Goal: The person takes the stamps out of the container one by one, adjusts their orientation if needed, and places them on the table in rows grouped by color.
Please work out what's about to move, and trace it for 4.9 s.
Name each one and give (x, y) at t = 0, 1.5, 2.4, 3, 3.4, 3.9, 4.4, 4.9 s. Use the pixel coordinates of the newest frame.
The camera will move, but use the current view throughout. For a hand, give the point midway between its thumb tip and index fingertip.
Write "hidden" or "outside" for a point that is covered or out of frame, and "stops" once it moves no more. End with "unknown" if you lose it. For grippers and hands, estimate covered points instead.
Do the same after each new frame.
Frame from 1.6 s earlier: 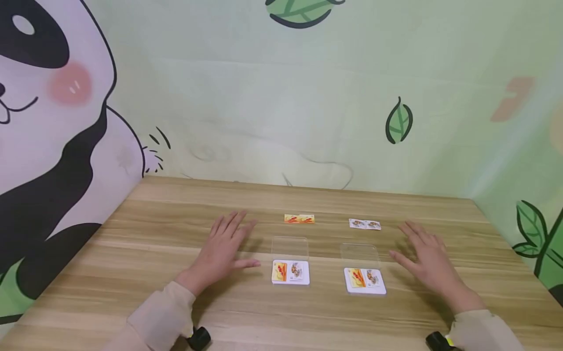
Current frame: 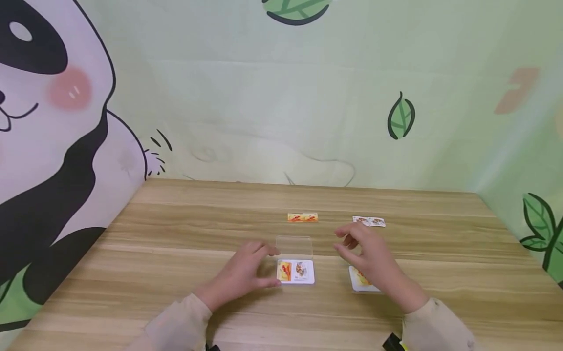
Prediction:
right hand: (327, 236) (284, 260) (282, 262) (282, 262) (283, 260) stops

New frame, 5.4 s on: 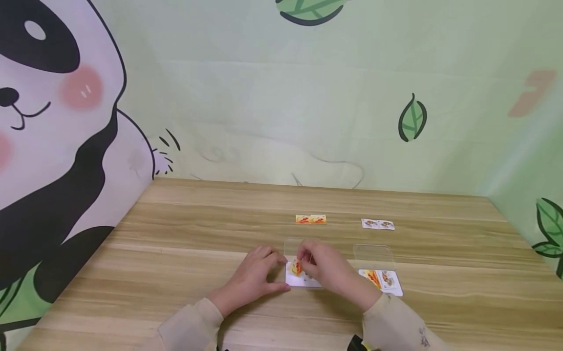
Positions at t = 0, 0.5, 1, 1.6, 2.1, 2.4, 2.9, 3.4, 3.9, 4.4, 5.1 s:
yellow stamp with red picture: (297, 267) (301, 253) (309, 236) (323, 223) (331, 217) (334, 215) (334, 216) stops
right hand: (296, 255) (303, 244) (312, 231) (324, 219) (331, 213) (335, 211) (334, 212) (334, 214) (335, 215) (337, 213) (335, 209)

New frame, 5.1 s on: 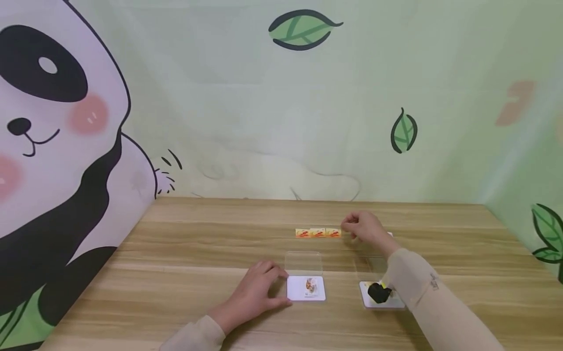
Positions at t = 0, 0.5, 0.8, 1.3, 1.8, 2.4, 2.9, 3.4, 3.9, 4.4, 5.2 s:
right hand: (334, 222) (331, 220) (330, 222) (329, 227) (320, 241) (313, 258) (309, 268) (306, 273) stops

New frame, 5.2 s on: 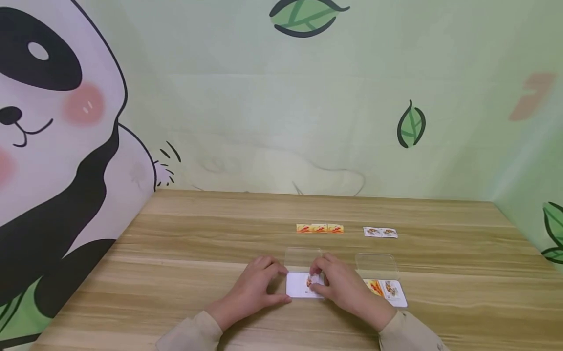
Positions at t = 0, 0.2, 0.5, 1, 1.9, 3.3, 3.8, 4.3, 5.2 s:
white stamp with brown picture: (311, 283) (311, 283) (311, 284) (312, 284) (313, 282) (347, 240) (362, 232) (377, 225) (394, 225)
right hand: (306, 273) (306, 272) (308, 271) (309, 269) (311, 267) (346, 231) (361, 223) (373, 218) (390, 219)

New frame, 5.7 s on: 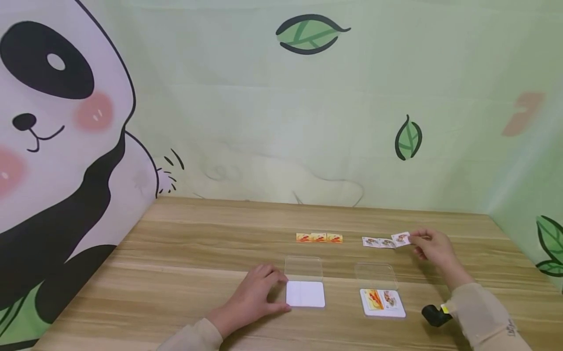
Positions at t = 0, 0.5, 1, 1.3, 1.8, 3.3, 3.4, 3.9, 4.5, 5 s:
left hand: (285, 286) (285, 286) (285, 286) (285, 286) (285, 286) (285, 286) (285, 285) (287, 284) (297, 277) (318, 279)
right hand: (396, 233) (400, 235) (401, 237) (401, 237) (400, 238) (402, 237) (402, 237) (401, 237) (396, 238) (389, 242)

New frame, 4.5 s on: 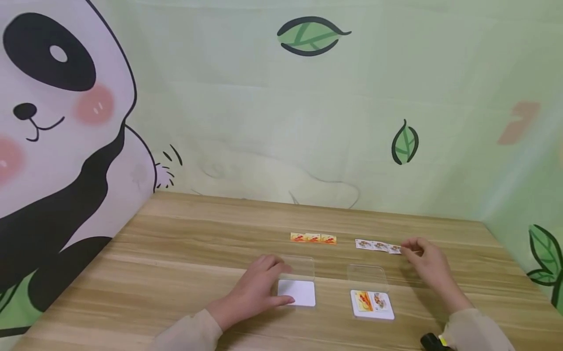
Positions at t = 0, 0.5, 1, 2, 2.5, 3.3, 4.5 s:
left hand: (289, 276) (310, 279) (330, 287) (345, 291) stops
right hand: (389, 241) (382, 245) (373, 255) (356, 278) (353, 285) (353, 288) (360, 279)

